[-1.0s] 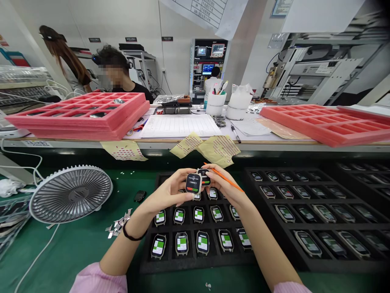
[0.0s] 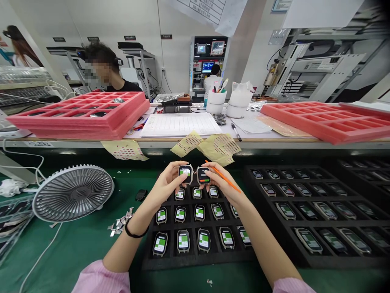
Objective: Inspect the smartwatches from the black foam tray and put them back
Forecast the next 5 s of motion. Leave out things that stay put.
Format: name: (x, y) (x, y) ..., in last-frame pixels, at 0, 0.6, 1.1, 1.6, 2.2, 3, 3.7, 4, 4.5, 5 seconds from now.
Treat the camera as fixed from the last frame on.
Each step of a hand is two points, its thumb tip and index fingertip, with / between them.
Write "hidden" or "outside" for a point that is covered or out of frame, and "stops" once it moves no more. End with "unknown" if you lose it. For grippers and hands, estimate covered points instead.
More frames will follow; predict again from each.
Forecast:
left hand: (188, 173)/(188, 164) (185, 170)/(186, 163) (186, 172)/(187, 166) (184, 168)/(187, 169) (188, 175)/(186, 162) (185, 169)/(187, 168) (188, 174)/(185, 163) (186, 169)/(186, 171) (191, 178)/(188, 167) (189, 172)/(186, 174)
right hand: (205, 172)/(203, 168) (204, 177)/(202, 168) (204, 177)/(201, 168) (205, 171)/(202, 171) (203, 178)/(201, 167) (204, 172)/(202, 170) (203, 179)/(202, 168) (204, 172)/(203, 172) (202, 181)/(202, 170) (201, 175)/(204, 175)

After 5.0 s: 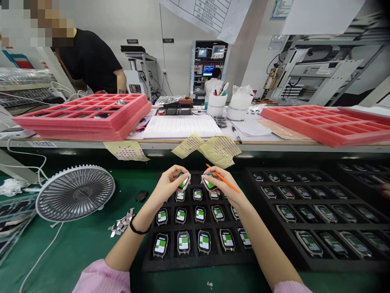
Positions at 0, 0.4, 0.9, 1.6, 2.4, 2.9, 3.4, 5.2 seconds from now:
square smartwatch with silver case: (184, 181) (186, 179) (195, 184) (194, 190) (195, 192) (196, 193) (193, 191) (190, 183)
square smartwatch with silver case: (209, 182) (208, 180) (202, 179) (202, 188) (202, 189) (204, 192) (201, 189) (197, 181)
orange stick tool: (224, 179) (223, 177) (219, 183) (222, 190) (221, 193) (225, 190) (249, 200) (237, 187)
left hand: (190, 173)/(187, 175) (190, 174)/(189, 172) (198, 193)/(197, 178) (199, 195)/(204, 178) (203, 198)/(206, 182) (202, 199)/(207, 182) (202, 200)/(204, 179) (196, 188)/(201, 174)
right hand: (202, 176)/(205, 176) (206, 171)/(205, 174) (200, 174)/(194, 174) (201, 190)/(192, 179) (197, 195)/(192, 177) (203, 183)/(193, 177) (240, 183)/(222, 199) (220, 174)/(215, 186)

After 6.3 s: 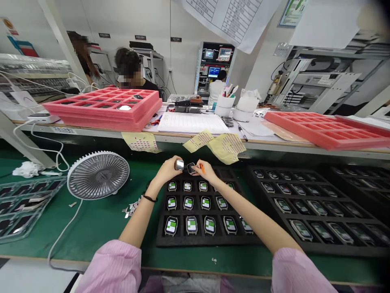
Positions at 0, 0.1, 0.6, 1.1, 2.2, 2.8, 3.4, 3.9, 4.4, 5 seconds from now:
square smartwatch with silver case: (179, 164) (177, 169) (175, 173) (175, 173) hidden hidden hidden hidden hidden hidden
square smartwatch with silver case: (172, 186) (172, 186) (172, 186) (172, 186) (188, 169) (199, 168) (198, 168) (197, 168) (199, 169) (198, 166)
square smartwatch with silver case: (211, 174) (211, 174) (211, 174) (211, 173) (212, 163) (214, 167) (214, 169) (211, 169) (213, 169) (212, 166)
orange stick tool: (200, 168) (196, 168) (214, 171) hidden (218, 163) (228, 165) stops
left hand: (180, 173)/(182, 163) (178, 176)/(179, 167) (174, 180)/(170, 180) (176, 179)/(172, 182) (190, 159)/(192, 165) (200, 163)/(202, 162) (201, 165)/(201, 161) (202, 164)/(201, 161) (201, 162)/(203, 162) (204, 170)/(201, 160)
right hand: (188, 166)/(200, 169) (184, 167)/(194, 170) (210, 170)/(211, 171) (210, 168)/(211, 169) (213, 163)/(210, 159) (217, 163)/(213, 161) (217, 163)/(212, 164) (213, 168)/(210, 162) (214, 168)/(211, 163) (214, 166)/(212, 160)

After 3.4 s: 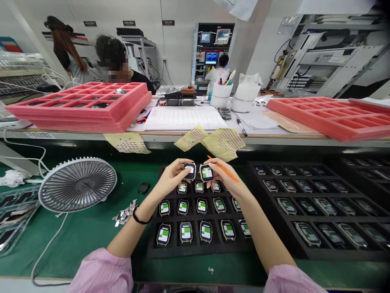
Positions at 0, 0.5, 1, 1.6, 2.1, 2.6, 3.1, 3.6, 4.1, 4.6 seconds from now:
right hand: (210, 165)/(205, 165) (206, 172)/(202, 164) (206, 172)/(204, 166) (207, 170)/(204, 162) (205, 174)/(204, 162) (205, 172)/(203, 165) (207, 172)/(204, 162) (206, 167)/(205, 168) stops

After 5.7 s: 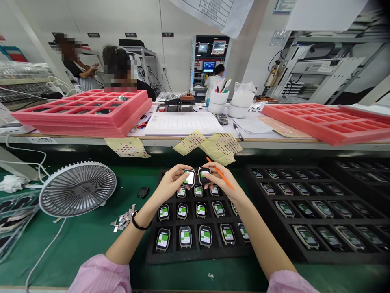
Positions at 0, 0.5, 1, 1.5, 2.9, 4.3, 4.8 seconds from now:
square smartwatch with silver case: (188, 177) (190, 176) (185, 176) (185, 178) (185, 177) (191, 182) (195, 189)
square smartwatch with silver case: (204, 176) (205, 176) (202, 174) (207, 176) (205, 171) (197, 177) (203, 186)
orange stick tool: (221, 174) (221, 173) (219, 175) (222, 173) (222, 171) (210, 182) (218, 185)
left hand: (192, 173)/(193, 171) (195, 178)/(193, 171) (192, 173)/(189, 171) (190, 169)/(190, 173) (189, 169)/(190, 171) (192, 187)/(198, 175) (194, 192)/(205, 176)
right hand: (204, 174)/(203, 169) (206, 170)/(204, 169) (204, 178)/(201, 168) (206, 169)/(205, 170) (209, 175)/(204, 165) (195, 186)/(191, 170) (202, 190)/(194, 178)

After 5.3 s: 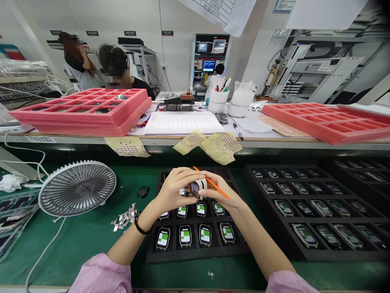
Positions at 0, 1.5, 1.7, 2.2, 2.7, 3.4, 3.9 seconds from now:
square smartwatch with silver case: (196, 189) (194, 186) (194, 186) (194, 186) (190, 180) (187, 181) (184, 168)
square smartwatch with silver case: (203, 185) (202, 183) (202, 183) (202, 184) (197, 176) (195, 179) (205, 173)
orange stick tool: (211, 182) (245, 193) (243, 193) (244, 194) (215, 182) (217, 179) (225, 175)
left hand: (195, 192)/(205, 177) (192, 192)/(200, 173) (192, 192)/(201, 173) (192, 192)/(201, 174) (191, 187)/(197, 171) (200, 188)/(197, 169) (189, 176)/(184, 159)
right hand: (198, 194)/(192, 178) (240, 177)/(217, 189) (237, 178)/(214, 188) (237, 178)/(213, 190) (196, 185)/(210, 185) (200, 179)/(215, 182) (208, 172)/(222, 178)

